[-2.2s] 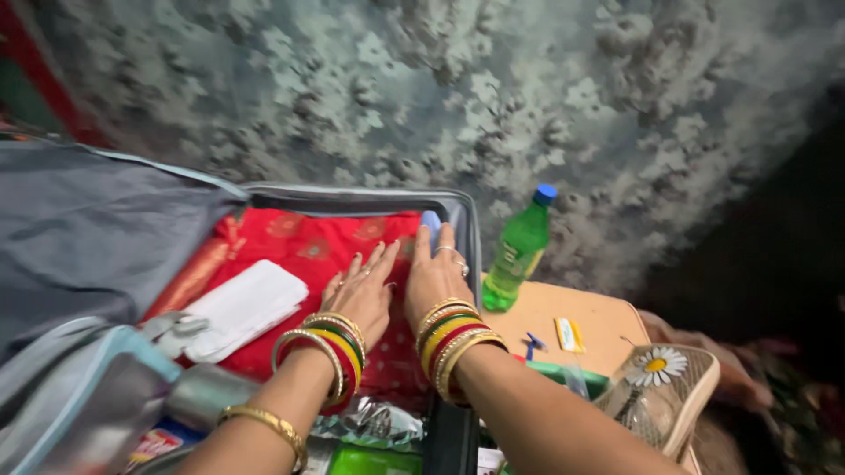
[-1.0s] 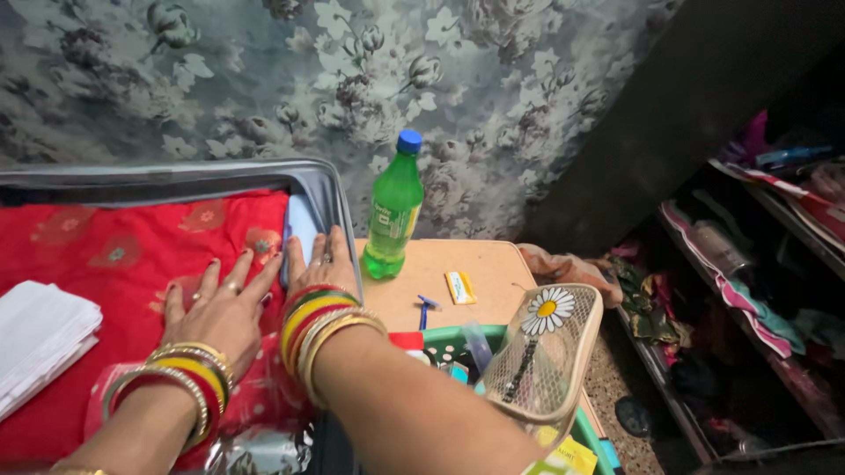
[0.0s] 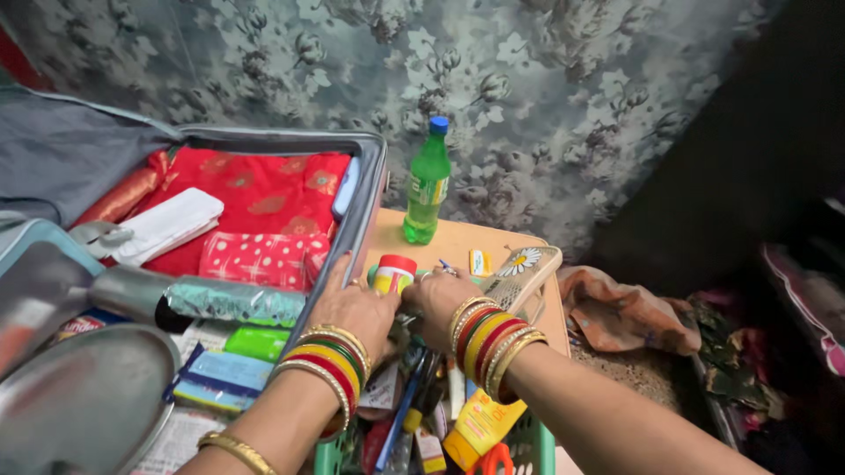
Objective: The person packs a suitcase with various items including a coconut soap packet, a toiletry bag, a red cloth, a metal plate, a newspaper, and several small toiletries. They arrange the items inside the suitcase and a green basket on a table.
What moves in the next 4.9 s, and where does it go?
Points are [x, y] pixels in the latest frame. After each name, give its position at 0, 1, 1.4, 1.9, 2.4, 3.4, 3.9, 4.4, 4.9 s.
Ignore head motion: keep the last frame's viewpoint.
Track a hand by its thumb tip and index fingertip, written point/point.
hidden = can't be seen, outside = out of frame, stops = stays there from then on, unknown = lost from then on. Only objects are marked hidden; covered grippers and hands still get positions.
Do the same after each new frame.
mesh pouch with daisy: [520, 280] [520, 280] [520, 280] [520, 280] [490, 307] [515, 316] stops
white bindi card: [380, 389] [386, 315] [311, 278] [394, 233] [545, 243] [505, 333] stops
left hand: [383, 345]/[381, 311] [384, 299]/[378, 283] [272, 252]/[267, 234] [379, 241]/[341, 210] [476, 268]/[453, 235] [452, 285]/[440, 271] [416, 397]/[405, 369] [387, 428]/[386, 387] [364, 445]/[368, 383]
right hand: [432, 325]/[411, 305] [404, 322]/[400, 286] [342, 271]/[331, 248] [428, 231]/[413, 229] [566, 267]/[557, 254] [530, 262]/[529, 243] [450, 346]/[434, 349] [424, 415]/[415, 408] [406, 413]/[399, 404]

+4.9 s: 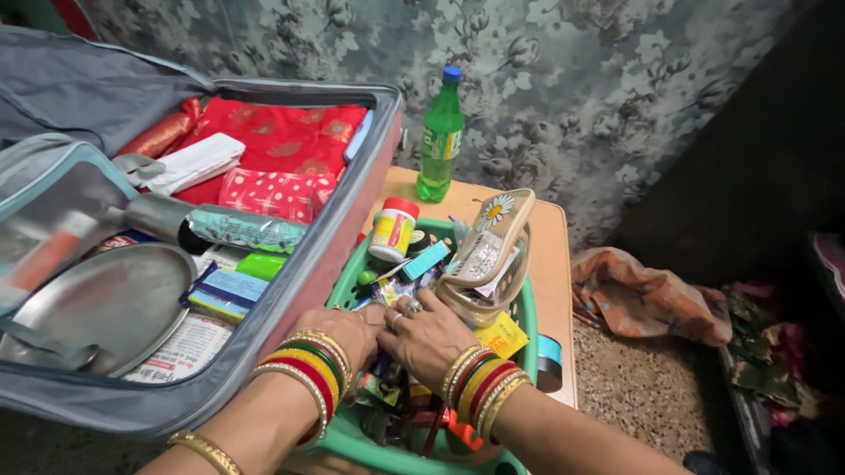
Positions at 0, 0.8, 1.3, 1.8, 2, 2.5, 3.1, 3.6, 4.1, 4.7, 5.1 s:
mesh pouch with daisy: [490, 253] [490, 253] [490, 253] [485, 245] [483, 254] [481, 265] [508, 237] stops
small dark green oil bottle: [382, 387] [423, 231] [500, 218] [540, 243] [529, 261] hidden hidden hidden hidden hidden hidden
blue toothbrush: [388, 353] [388, 353] [388, 353] [388, 353] [388, 353] [388, 353] [403, 309] [416, 274] [402, 217] [368, 224] [363, 260]
left hand: [356, 373]/[365, 319] [388, 211]/[390, 192] [487, 180]/[473, 163] [498, 259]/[460, 206] [477, 238]/[469, 215] [449, 239]/[442, 231] [393, 331]/[392, 296] [402, 305]/[386, 297] [409, 229]/[385, 211] [368, 241]/[358, 214] [379, 235]/[358, 180]
right hand: [396, 346]/[391, 338] [453, 179]/[449, 196] [517, 160]/[480, 190] [543, 203]/[527, 228] [537, 225]/[520, 244] [480, 222]/[487, 205] [421, 307]/[416, 302] [431, 253]/[427, 239] [414, 258]/[410, 243] [458, 307]/[466, 301] [436, 220]/[431, 206]

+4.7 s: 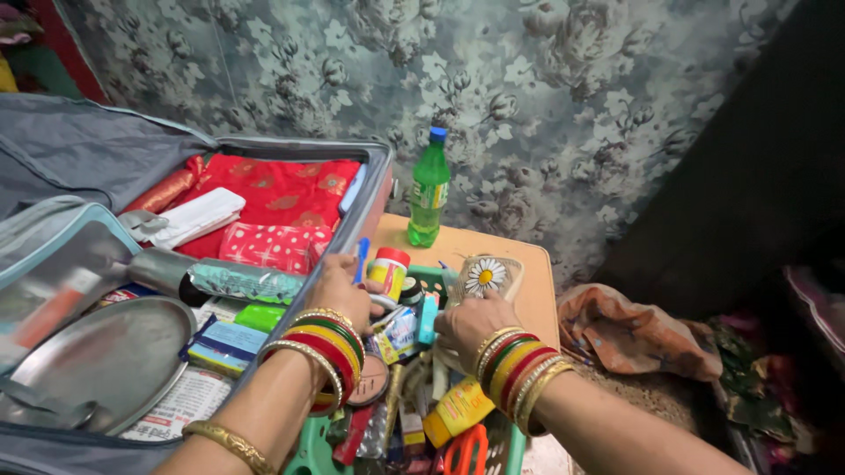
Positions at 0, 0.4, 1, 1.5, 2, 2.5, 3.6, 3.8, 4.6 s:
blue toothbrush: [360, 270] [355, 305] [370, 308] [379, 311] [378, 315] [344, 257] [282, 276] [255, 274] [52, 225]
Colgate toothpaste tube: hidden hidden hidden hidden hidden [367, 329] [304, 284] [250, 261] [0, 211]
small jar with red lid: [387, 274] [387, 274] [387, 274] [387, 274] [387, 274] [391, 302] hidden hidden [386, 287]
left hand: [361, 286]/[352, 260] [371, 281]/[352, 229] [380, 303]/[371, 295] [370, 353]/[359, 327] [362, 337]/[346, 304] [353, 296]/[316, 251] [279, 198]/[268, 217] [236, 173]/[252, 222] outside/[70, 217]
right hand: [448, 348]/[456, 342] [424, 267]/[419, 252] [426, 327]/[398, 311] [419, 340]/[402, 311] [425, 339]/[409, 312] [391, 322]/[383, 285] [269, 231]/[264, 274] [221, 241]/[221, 265] [77, 188]/[78, 199]

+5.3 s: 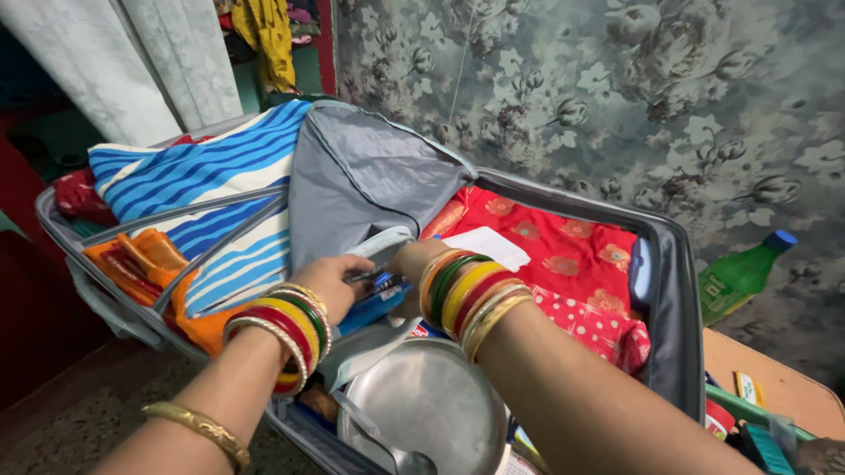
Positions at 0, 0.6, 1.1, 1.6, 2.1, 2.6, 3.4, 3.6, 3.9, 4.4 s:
mesh pouch with daisy: [825, 462] [825, 462] [825, 462] [825, 462] [825, 462] [825, 462] [825, 462] [825, 462] outside outside
blue toothbrush: [376, 286] [446, 291] [513, 296] stops
Colgate toothpaste tube: [374, 306] [380, 326] [385, 343] [385, 343] [385, 343] [385, 343] [385, 343] hidden hidden hidden
round pink compact: outside outside outside outside [683, 463] [686, 401] [671, 357] [818, 428] outside hidden
grey-blue toiletry bag: [367, 310] [325, 303] [360, 303] stops
left hand: [369, 280]/[372, 266] [445, 267]/[445, 249] [704, 406]/[703, 378] outside/[721, 452] outside/[740, 468] [690, 401]/[655, 366] [666, 339]/[638, 325] [807, 425]/[771, 384] outside/[794, 432] outside/[813, 472]
right hand: [403, 320]/[387, 284] [476, 265]/[471, 247] [698, 399]/[694, 387] outside outside [710, 390]/[685, 380] [683, 338]/[658, 315] outside/[825, 398] outside outside

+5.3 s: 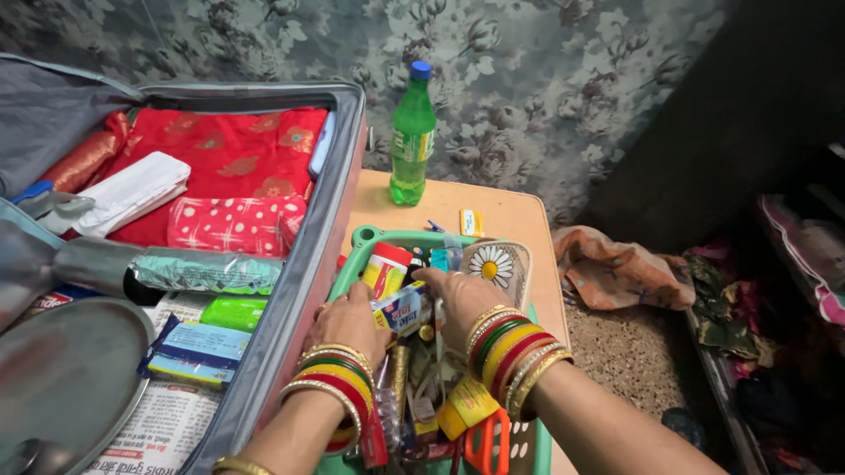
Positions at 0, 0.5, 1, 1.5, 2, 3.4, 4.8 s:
blue and yellow sachet: [400, 310] [403, 269] [428, 268] [414, 291] [401, 305] hidden hidden
green pill blister strip: hidden hidden hidden [398, 358] [384, 336] [354, 300] [355, 302]
gold cosmetic tube: [399, 376] [399, 376] [399, 376] [399, 376] [399, 376] [399, 376] [412, 302]
left hand: [382, 331]/[368, 302] [392, 265]/[385, 242] [390, 287]/[378, 269] [379, 341]/[393, 328] [371, 303]/[366, 287] [364, 308]/[363, 292] [379, 289]/[366, 288]
right hand: [450, 324]/[419, 277] [408, 297]/[424, 272] [439, 255]/[438, 248] [430, 281]/[431, 269] [390, 319]/[383, 303] [378, 334]/[394, 310] [443, 303]/[412, 273]

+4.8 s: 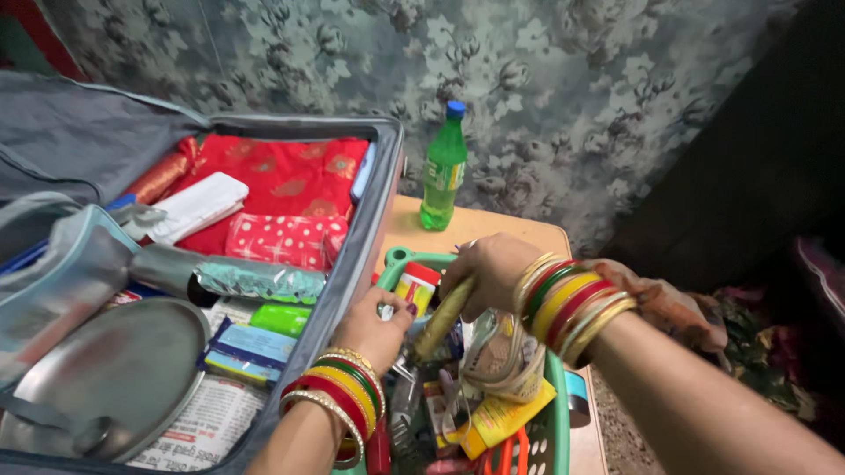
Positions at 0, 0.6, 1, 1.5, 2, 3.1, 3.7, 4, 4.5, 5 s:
green pill blister strip: [388, 317] [247, 257] outside outside outside hidden [414, 323] [393, 299] [401, 281] [299, 246]
gold cosmetic tube: [444, 318] [315, 184] [106, 181] [5, 226] [22, 236] hidden hidden [21, 274] stops
small yellow and white box: hidden hidden hidden hidden hidden hidden hidden [442, 303] [448, 282] [340, 231]
grey-blue toiletry bag: [55, 284] [55, 284] [55, 284] [94, 286] [38, 260] [96, 293] stops
left hand: [411, 306]/[398, 305] [281, 223]/[271, 203] [46, 210]/[49, 194] outside outside [451, 317]/[445, 300] [435, 321]/[420, 316] [427, 295]/[402, 289] [448, 297]/[436, 276] [358, 233]/[339, 242]
right hand: [471, 321]/[443, 292] [344, 150]/[346, 157] [130, 159]/[148, 169] [31, 204]/[62, 192] [68, 207]/[78, 201] [448, 410]/[433, 357] [437, 400]/[420, 377] [438, 352]/[422, 260] [442, 250]/[439, 256] [365, 216]/[364, 195]

